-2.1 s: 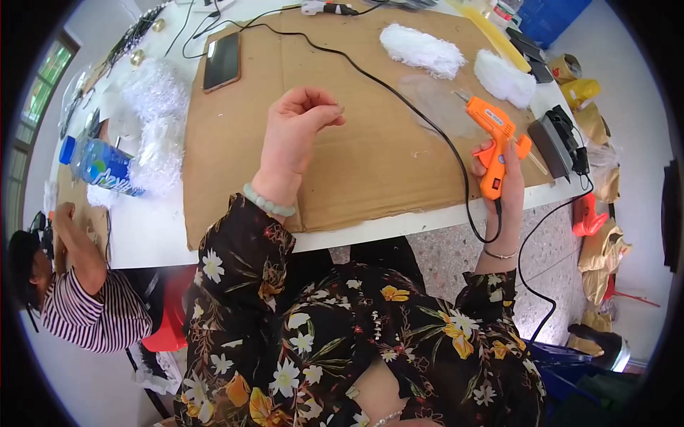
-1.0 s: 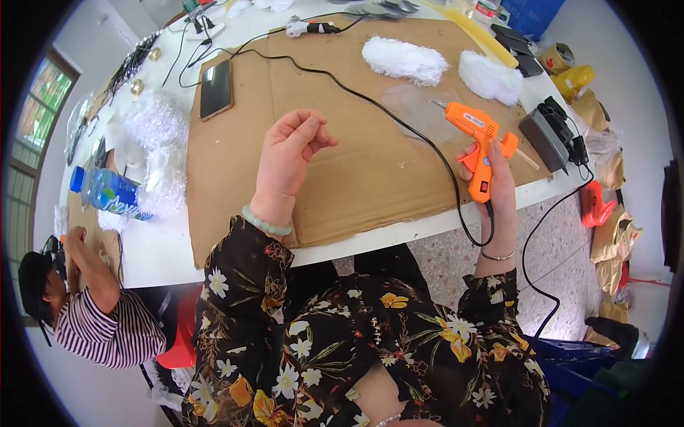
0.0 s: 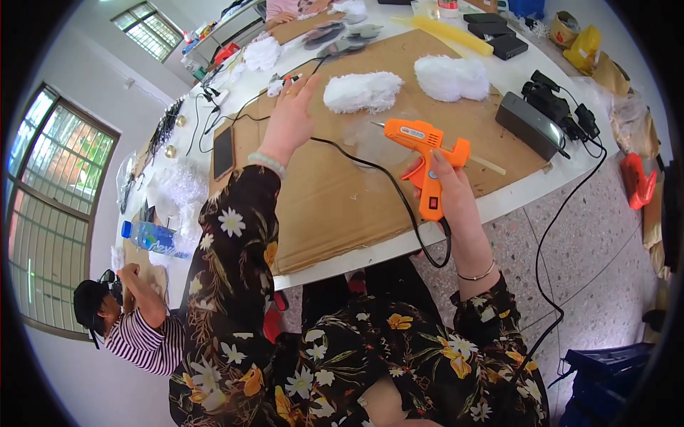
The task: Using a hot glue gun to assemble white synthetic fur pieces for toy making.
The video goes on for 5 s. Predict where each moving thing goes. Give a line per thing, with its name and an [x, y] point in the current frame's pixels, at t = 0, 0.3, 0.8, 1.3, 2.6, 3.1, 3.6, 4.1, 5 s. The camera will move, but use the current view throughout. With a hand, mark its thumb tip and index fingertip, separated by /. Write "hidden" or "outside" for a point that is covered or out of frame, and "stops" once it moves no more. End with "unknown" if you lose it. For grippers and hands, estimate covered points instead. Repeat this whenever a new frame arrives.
orange hot glue gun: [426, 147] [427, 147] [427, 147] [429, 146] [436, 141] [442, 137] [438, 138] [435, 136] [436, 142]
white synthetic fur piece: [362, 92] [362, 92] [362, 92] [356, 89] [276, 206] [258, 230] [277, 231] [274, 205] [268, 203]
left hand: [307, 106]/[316, 76] [323, 104]/[342, 73] [330, 98]/[348, 76] [318, 73]/[328, 61] [255, 240]/[264, 227] [220, 228]/[222, 215] [276, 225]/[272, 219] [266, 191]/[265, 169] [297, 232]/[299, 205]

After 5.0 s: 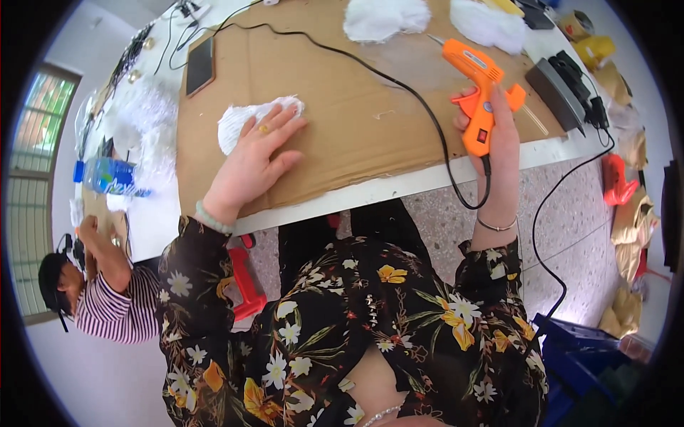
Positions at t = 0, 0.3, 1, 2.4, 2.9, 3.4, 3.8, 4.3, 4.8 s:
orange hot glue gun: [483, 79] [486, 77] [508, 117] [506, 100] [514, 101] [509, 100] [508, 101] [506, 100] [478, 71]
white synthetic fur piece: [256, 120] [273, 124] [281, 128] [281, 128] [281, 128] [281, 128] [278, 127] stops
left hand: [296, 155]/[302, 122] [317, 172]/[324, 136] [371, 64]/[372, 53] outside [232, 113]/[236, 105] [239, 114]/[243, 109] [241, 118]/[243, 114] [248, 124]/[243, 115] [278, 167]/[272, 141]
right hand: [498, 85]/[476, 84] [497, 88]/[473, 85] [507, 152]/[484, 131] [501, 129]/[490, 111] [514, 123]/[499, 107] [507, 126]/[492, 115] [505, 128]/[491, 115] [504, 128]/[489, 113] [483, 104]/[464, 92]

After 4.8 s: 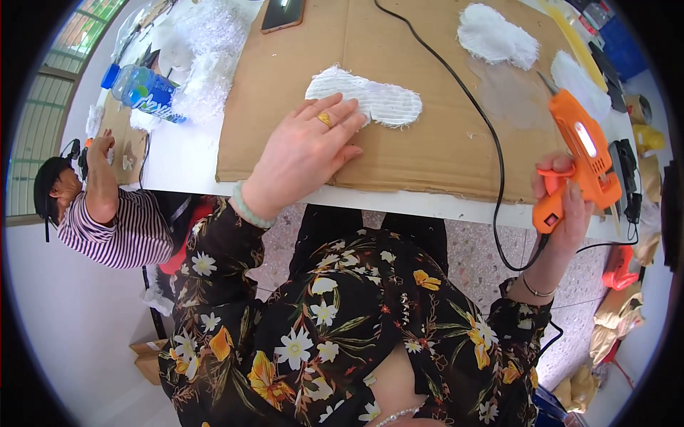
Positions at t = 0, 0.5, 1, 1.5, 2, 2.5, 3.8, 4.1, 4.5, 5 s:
orange hot glue gun: [579, 152] [432, 39] [435, 44] [429, 72] [422, 73] [429, 73] [433, 71] [449, 75] [457, 76] [462, 79]
white synthetic fur piece: [363, 97] [378, 96] [382, 97] [386, 97] [384, 94] [388, 98] [394, 96] stops
left hand: [355, 146]/[360, 118] [372, 156]/[383, 123] [373, 157]/[382, 125] [377, 153]/[382, 123] [377, 155]/[384, 122] [377, 150]/[377, 122] [380, 150]/[381, 122] [380, 152]/[382, 124] [377, 152]/[381, 123] [377, 141]/[380, 114]
right hand: [572, 183]/[559, 161] [420, 55]/[409, 57] [429, 69]/[419, 67] [423, 107]/[429, 93] [418, 102]/[429, 96] [424, 108]/[434, 96] [433, 99]/[449, 94] [450, 102]/[463, 98] [463, 106]/[477, 102] [469, 111]/[480, 104]

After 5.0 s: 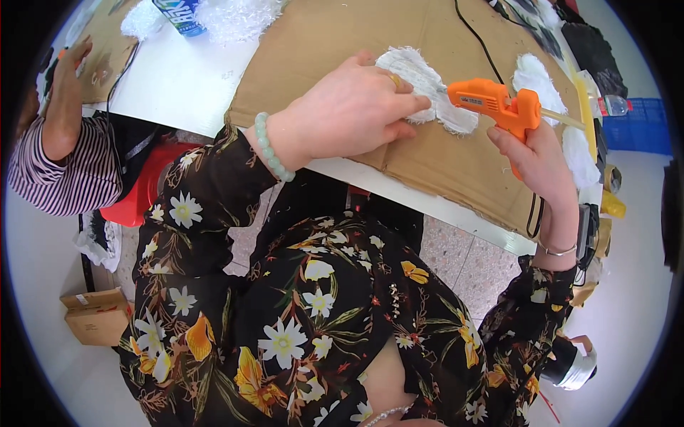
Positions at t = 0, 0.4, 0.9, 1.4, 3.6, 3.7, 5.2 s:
orange hot glue gun: [497, 104] [493, 107] [494, 112] [496, 119] [508, 125] [509, 126] [529, 135]
white synthetic fur piece: [427, 89] [421, 94] [424, 100] [435, 111] [445, 113] stops
left hand: [408, 127]/[420, 104] [419, 41]/[417, 35] [413, 65]/[413, 62] [434, 93]/[442, 79] [426, 116]/[444, 95] [426, 116]/[444, 95] [431, 113]/[453, 94]
right hand: [494, 132]/[501, 129] [491, 135]/[498, 120] [493, 137]/[502, 138] [491, 145]/[498, 138] [503, 152]/[506, 142] [504, 153]/[508, 142] [522, 163]/[525, 149]

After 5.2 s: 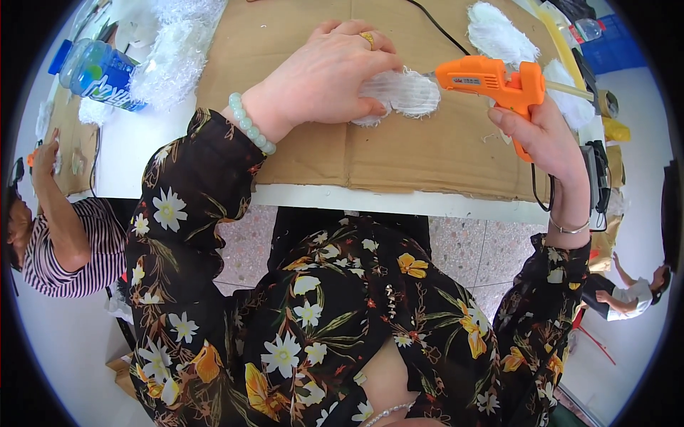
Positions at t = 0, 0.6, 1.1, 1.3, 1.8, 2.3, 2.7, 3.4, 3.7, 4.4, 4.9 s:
orange hot glue gun: [494, 84] [496, 92] [505, 95] [502, 97] [489, 96] [481, 94] [481, 94] [481, 97] [481, 96] [462, 84] [484, 91]
white synthetic fur piece: [389, 93] [386, 100] [388, 101] [390, 101] [391, 103] [383, 101] [383, 99] [382, 98] [372, 79] stops
left hand: [376, 99]/[393, 71] [405, 89]/[395, 56] [402, 91]/[401, 57] [402, 92]/[401, 64] [405, 94]/[407, 76] [405, 66]/[399, 71] [408, 63]/[401, 66] [411, 58]/[404, 54] [404, 141]/[409, 112] [401, 145]/[421, 125] [404, 146]/[412, 128]
right hand: [495, 119]/[495, 101] [497, 123]/[500, 108] [506, 125]/[502, 115] [501, 127]/[499, 118] [488, 128]/[490, 116] [482, 128]/[483, 106] [482, 127]/[484, 104] [482, 131]/[484, 112] [481, 129]/[481, 106] [466, 118]/[467, 100] [484, 120]/[487, 97]

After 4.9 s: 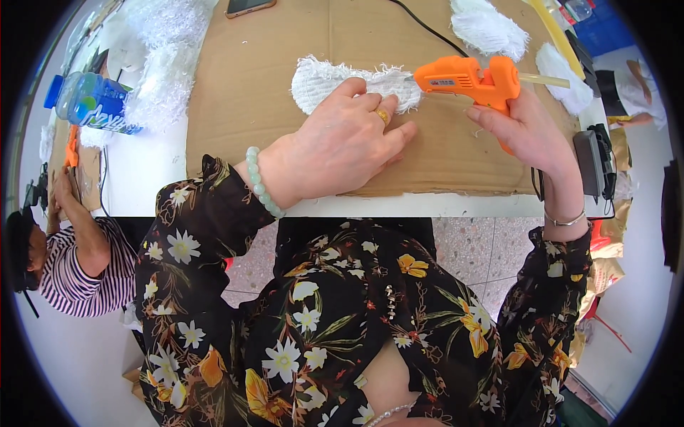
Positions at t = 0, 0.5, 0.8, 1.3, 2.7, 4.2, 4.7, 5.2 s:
orange hot glue gun: [471, 82] [474, 81] [458, 77] [466, 80] [468, 83] [476, 90] [480, 94] [473, 89]
white synthetic fur piece: [353, 81] [354, 81] [352, 82] [352, 79] [398, 96] [401, 100] [370, 105] [356, 101]
left hand: [393, 147]/[399, 128] [395, 147]/[393, 132] [395, 147]/[393, 130] [396, 141]/[400, 119] [389, 103]/[380, 93] [384, 104]/[398, 87] [401, 60]/[418, 50] [411, 65]/[414, 63]
right hand: [473, 113]/[476, 88] [474, 110]/[476, 85] [464, 108]/[464, 85] [470, 112]/[473, 88] [472, 115]/[472, 95] [480, 123]/[483, 101] [481, 127]/[481, 102] [477, 122]/[479, 105]

